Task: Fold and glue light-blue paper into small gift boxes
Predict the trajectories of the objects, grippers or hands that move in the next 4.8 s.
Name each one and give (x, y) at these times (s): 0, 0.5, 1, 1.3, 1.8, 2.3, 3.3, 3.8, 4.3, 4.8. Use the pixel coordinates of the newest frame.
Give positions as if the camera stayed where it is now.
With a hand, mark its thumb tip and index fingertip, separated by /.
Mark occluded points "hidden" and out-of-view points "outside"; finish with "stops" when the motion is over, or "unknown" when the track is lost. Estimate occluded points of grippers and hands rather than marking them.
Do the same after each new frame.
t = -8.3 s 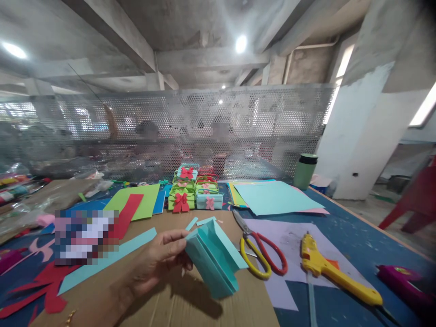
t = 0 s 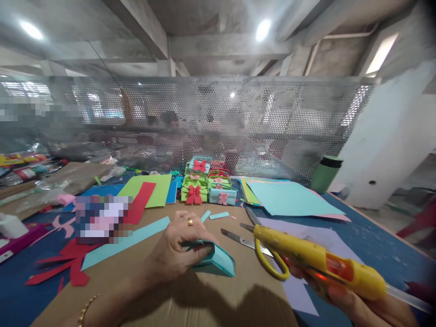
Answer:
folded light-blue paper box: (214, 259) (210, 265) (212, 267) (212, 289) (221, 291) (218, 293) (228, 288) (226, 262) (232, 276) (230, 284)
yellow hot glue gun: hidden hidden (292, 258) (273, 252) (262, 246) (261, 247) (274, 243) (278, 244) (266, 245) (269, 234)
left hand: (214, 245)/(218, 252) (210, 246)/(218, 252) (212, 250)/(214, 261) (216, 259)/(225, 252) (219, 261)/(218, 257) (224, 264)/(223, 269) (226, 284)/(228, 265) (204, 242)/(215, 247) (208, 247)/(225, 254) (232, 294)/(244, 306)

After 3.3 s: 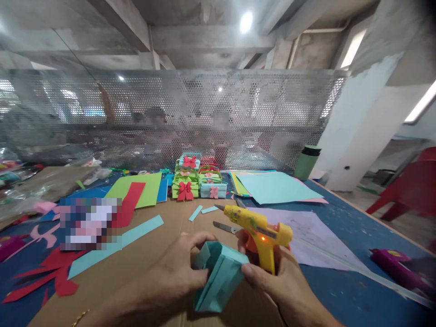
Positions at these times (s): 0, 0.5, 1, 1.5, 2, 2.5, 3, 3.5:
folded light-blue paper box: (219, 275) (216, 251) (222, 263) (221, 271) (228, 260) (225, 270) (221, 266) (217, 256)
yellow hot glue gun: (260, 229) (263, 229) (253, 232) (256, 221) (247, 230) (251, 227) (253, 227) (255, 226)
left hand: (218, 272)/(220, 254) (195, 235)/(206, 238) (199, 239)/(215, 244) (223, 280)/(233, 289) (231, 308)/(248, 309) (207, 276)/(237, 272) (211, 257)/(216, 265) (213, 266)/(214, 269)
right hand: (241, 264)/(236, 243) (249, 261)/(239, 239) (243, 264)/(235, 249) (246, 239)/(239, 231) (242, 255)/(228, 239) (242, 261)/(234, 242) (241, 256)/(231, 233) (240, 252)/(235, 242)

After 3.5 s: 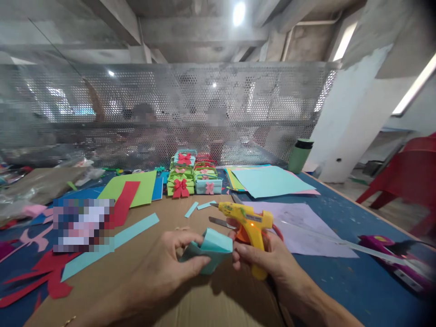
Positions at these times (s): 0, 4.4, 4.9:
left hand: (207, 259)/(209, 263) (201, 249)/(203, 261) (203, 247)/(206, 252)

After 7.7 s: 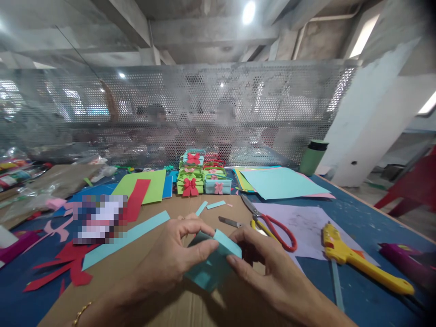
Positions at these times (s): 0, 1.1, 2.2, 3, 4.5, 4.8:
folded light-blue paper box: (215, 259) (220, 238) (217, 250) (203, 283) (197, 249) (191, 233)
long light-blue paper strip: (127, 238) (127, 238) (127, 238) (127, 238) (127, 246) (124, 272)
left hand: (218, 243)/(218, 249) (210, 235)/(214, 213) (216, 257)/(220, 240) (194, 294)/(210, 238) (130, 244)/(140, 244) (132, 274)/(142, 264)
right hand: (227, 255)/(227, 257) (237, 240)/(237, 243) (252, 226)/(242, 221) (225, 263)/(208, 245) (218, 273)/(210, 266) (228, 323)/(219, 297)

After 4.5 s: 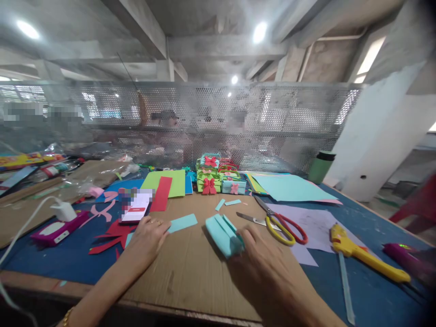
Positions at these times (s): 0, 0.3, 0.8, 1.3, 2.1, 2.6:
folded light-blue paper box: (223, 235) (219, 221) stops
long light-blue paper strip: (163, 230) (168, 247) (191, 261) (204, 271) (228, 298) (233, 278)
left hand: (165, 229)/(171, 231) (172, 250)/(178, 244) (189, 281)/(195, 262) (208, 300)/(210, 274) (192, 310)/(206, 304) (223, 307)/(226, 282)
right hand: (244, 254)/(237, 248) (261, 280)/(252, 263) unknown

